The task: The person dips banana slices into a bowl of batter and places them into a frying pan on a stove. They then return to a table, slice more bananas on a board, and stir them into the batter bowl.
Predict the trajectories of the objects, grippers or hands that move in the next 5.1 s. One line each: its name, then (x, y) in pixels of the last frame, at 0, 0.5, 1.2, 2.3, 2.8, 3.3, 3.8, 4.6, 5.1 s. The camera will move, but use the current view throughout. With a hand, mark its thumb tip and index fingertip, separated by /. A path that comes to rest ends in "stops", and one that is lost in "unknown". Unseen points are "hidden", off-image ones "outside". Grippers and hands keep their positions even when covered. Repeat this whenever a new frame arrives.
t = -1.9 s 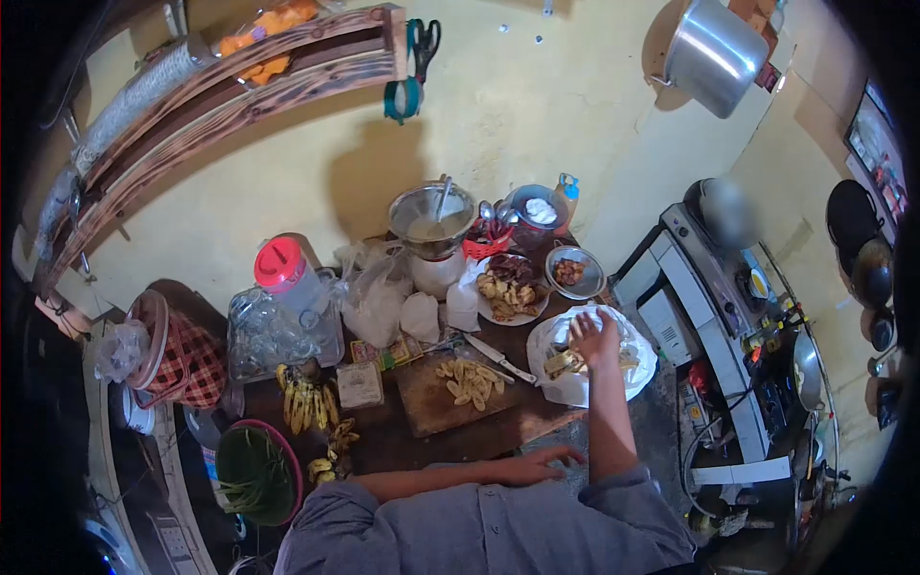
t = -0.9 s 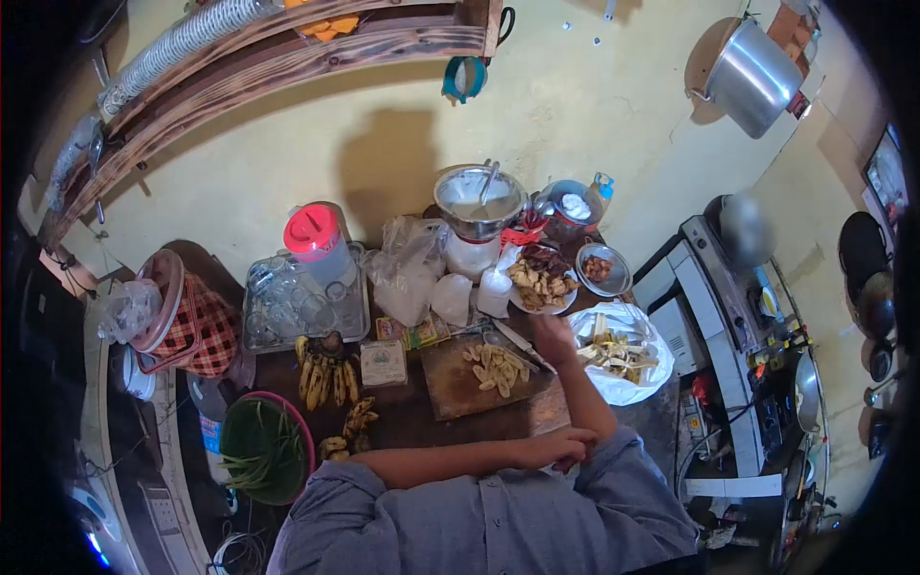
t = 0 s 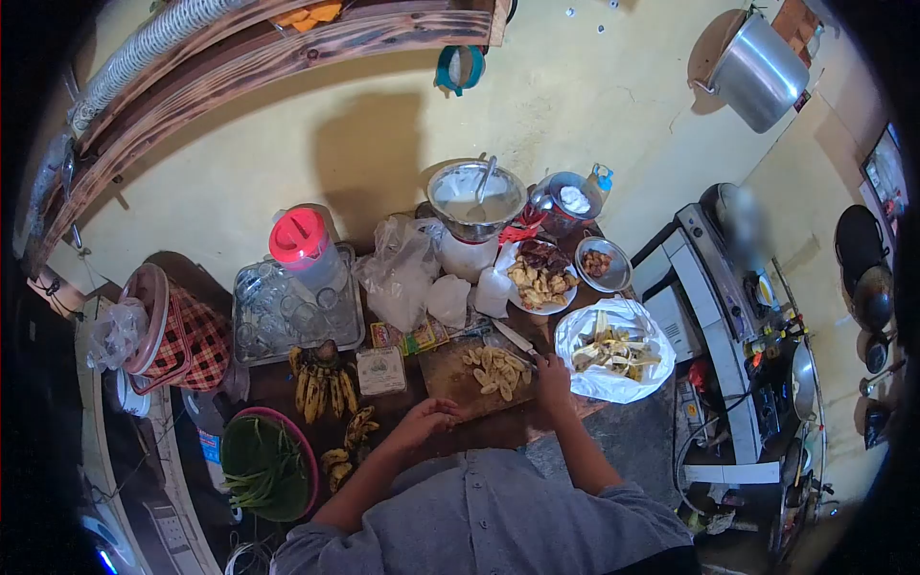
kitchen knife: (520, 342) (536, 345) (523, 353) (545, 354) (538, 354) (541, 343) (550, 343) (518, 387) (551, 358)
clean metal spoon: (507, 352) (507, 352) (507, 352) (532, 344) (532, 340) (533, 348) stops
left hand: (448, 419)/(455, 408) (454, 414)/(460, 404) (448, 421)/(451, 413) (460, 433)/(464, 427) (469, 437)/(472, 432) (444, 426)/(446, 421) (446, 428)/(449, 423) (474, 361)/(466, 352) (441, 206)/(440, 214)
right hand: (540, 372)/(540, 356) (551, 368)/(553, 354) (538, 365)/(541, 362) (545, 381)/(554, 376) (537, 376)/(548, 372) (543, 362)/(549, 358) (559, 366)/(564, 361) (526, 417)/(532, 413) (562, 390)/(566, 375)

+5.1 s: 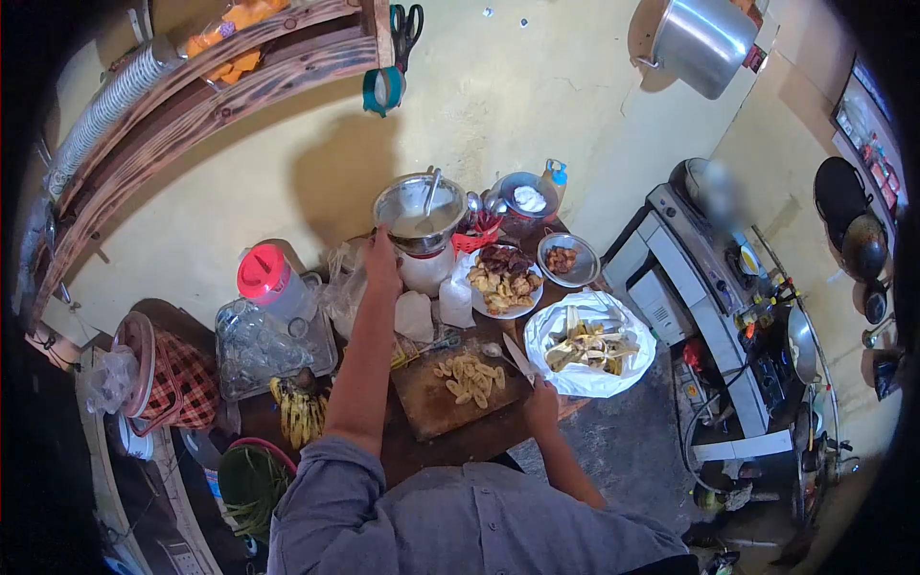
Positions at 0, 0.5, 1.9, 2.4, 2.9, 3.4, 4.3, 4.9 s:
metal batter bowl: (420, 211) (418, 243) (435, 414) (415, 416) (401, 409) (417, 406) (647, 388) (773, 423)
batter-coated metal spoon: (431, 191) (433, 221) (450, 395) (419, 412) (421, 421) (427, 433) (630, 410) (759, 443)
kitchen knife: (520, 361) (526, 364) (524, 382) (524, 382) (524, 382) (524, 382) hidden hidden
left hand: (384, 226)/(386, 234) (372, 270)/(372, 268) (396, 426)/(397, 424) (384, 440)/(381, 434) (372, 438)/(367, 432) (382, 437)/(377, 429) (617, 390)/(614, 389) (765, 414)/(764, 413)
right hand: (535, 392)/(538, 377) (522, 387)/(535, 357) (460, 403)/(463, 403) (437, 426)/(441, 425) (441, 433)/(439, 427) (448, 441)/(450, 439) (670, 426)/(660, 428) (778, 454)/(776, 457)

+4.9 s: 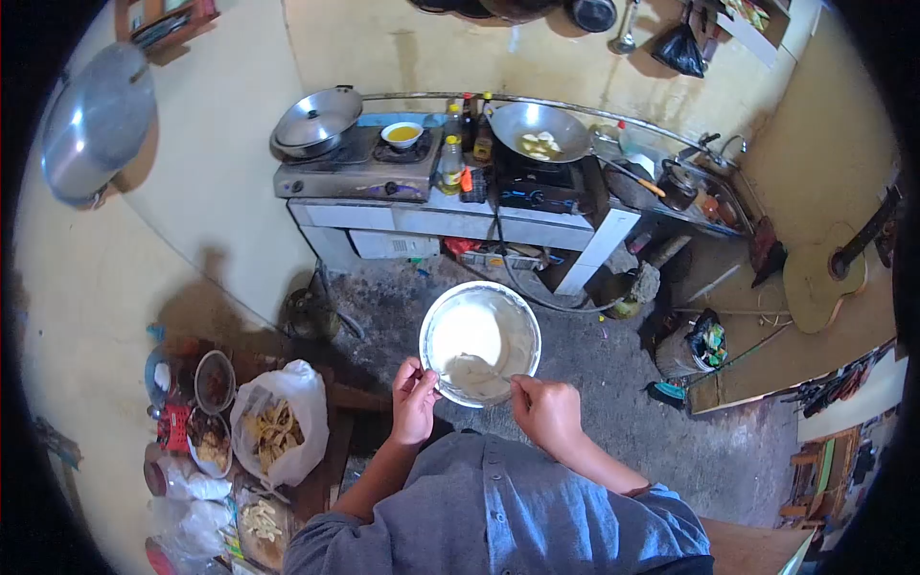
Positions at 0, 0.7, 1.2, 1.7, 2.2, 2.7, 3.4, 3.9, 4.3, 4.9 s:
metal batter bowl: (480, 344) (531, 190) (515, 137) (494, 106) (484, 117) (484, 119) (487, 119) (485, 125) (486, 124) (471, 131)
batter-coated metal spoon: (489, 379) (529, 212) (548, 138) (554, 124) (536, 128) (538, 124) (537, 126) (536, 128) (545, 121) (548, 101)
left hand: (431, 371)/(426, 374) (497, 200)/(496, 199) (489, 145)/(486, 143) (483, 117)/(480, 118) (480, 126)/(476, 129) (479, 128)/(474, 130) (481, 129)/(478, 131) (479, 136)/(476, 139) (478, 134)/(477, 137) (456, 146)/(455, 148)
right hand: (518, 388)/(524, 390) (557, 215)/(552, 220) (571, 141)/(566, 144) (562, 121)/(564, 126) (540, 125)/(539, 127) (543, 122)/(543, 123) (546, 128)/(547, 130) (541, 127)/(542, 129) (550, 119)/(551, 123) (563, 106)/(557, 107)

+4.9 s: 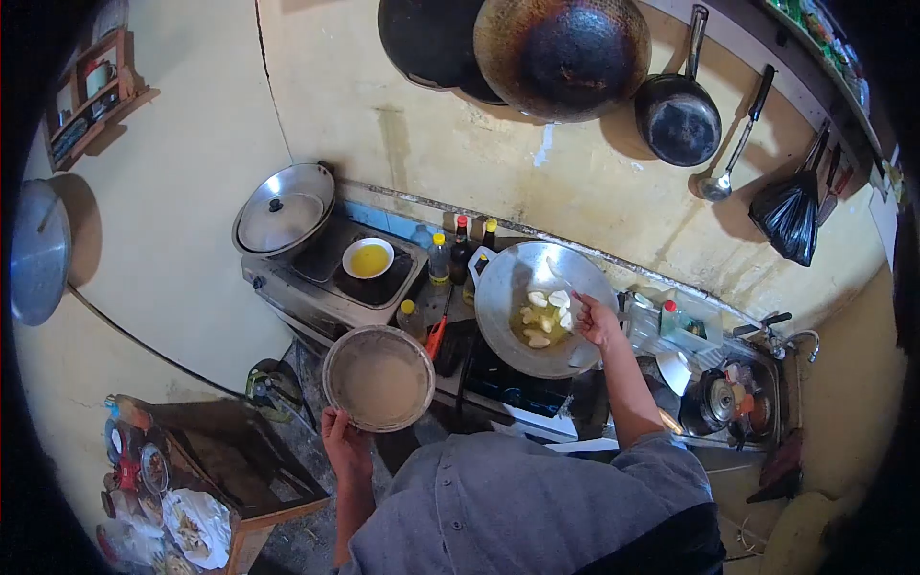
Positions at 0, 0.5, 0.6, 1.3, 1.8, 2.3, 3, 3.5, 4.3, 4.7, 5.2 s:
metal batter bowl: (378, 378) (352, 415) (353, 428) outside outside outside outside outside outside stops
batter-coated metal spoon: (562, 279) (442, 354) (402, 404) outside outside outside hidden outside outside stops
left hand: (340, 411)/(338, 414) (312, 436)/(310, 438) (313, 444)/(310, 445) outside outside outside unknown
right hand: (583, 294)/(572, 294) (482, 384)/(468, 388) (439, 432)/(430, 428) outside outside outside outside outside outside stops

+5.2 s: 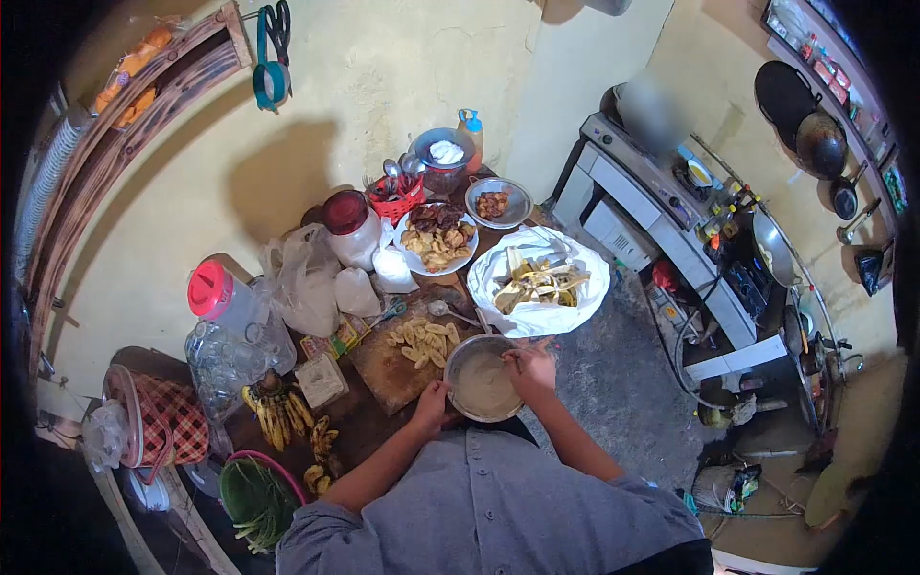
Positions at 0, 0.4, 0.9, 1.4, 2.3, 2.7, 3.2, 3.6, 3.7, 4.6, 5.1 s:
metal batter bowl: (487, 378) (487, 376) (488, 377) (489, 376) (487, 377) (487, 378) (465, 370) (378, 381) (368, 384) (379, 373) (379, 373)
batter-coated metal spoon: (494, 365) (495, 366) (491, 386) (500, 387) (490, 389) (497, 375) (481, 370) (406, 388) (397, 391) (412, 373) (412, 373)
left hand: (447, 382)/(453, 385) (448, 384)/(456, 388) (447, 382)/(455, 385) (448, 383)/(455, 385) (449, 384)/(455, 387) (448, 384)/(454, 387) (428, 389)/(435, 386) (352, 409)/(356, 404) (343, 414)/(348, 408) (333, 243)/(339, 195) (335, 239)/(363, 190)
right hand: (502, 359)/(504, 356) (506, 365)/(508, 362) (507, 379)/(506, 374) (515, 384)/(513, 382) (504, 382)/(503, 377) (506, 376)/(507, 373) (492, 371)/(496, 365) (423, 396)/(428, 390) (411, 400)/(416, 391) (481, 343)/(485, 335) (478, 322)/(483, 316)

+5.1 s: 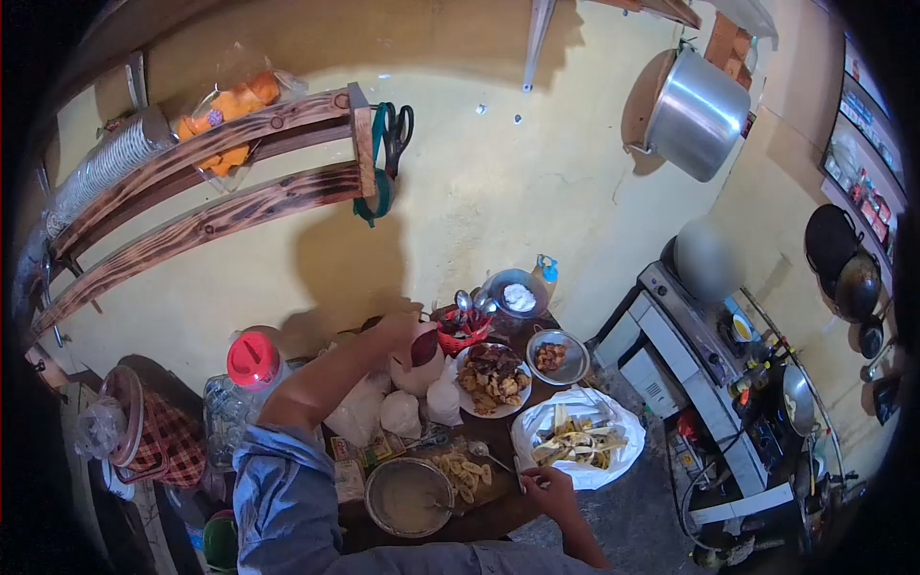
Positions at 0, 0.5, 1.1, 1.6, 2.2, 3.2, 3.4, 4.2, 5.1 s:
dark red jar lid: (418, 345) (417, 347) (410, 339) (334, 450) (299, 506) (304, 513) (308, 521) (311, 535) (319, 535)
left hand: (400, 367)/(437, 326) (401, 370)/(435, 329) (434, 325)/(405, 331) (328, 467)/(331, 415) (285, 512)/(289, 484) (283, 530)/(293, 487) (287, 539)/(295, 494) (291, 563)/(299, 510) (301, 565)/(307, 508)
right hand: (522, 480)/(526, 474) (413, 382)/(433, 323) (407, 375)/(440, 319) (409, 346)/(411, 320) (416, 368)/(417, 354) (403, 378)/(397, 373) (403, 467)/(395, 463) (394, 493)/(396, 490) (402, 499)/(395, 492)

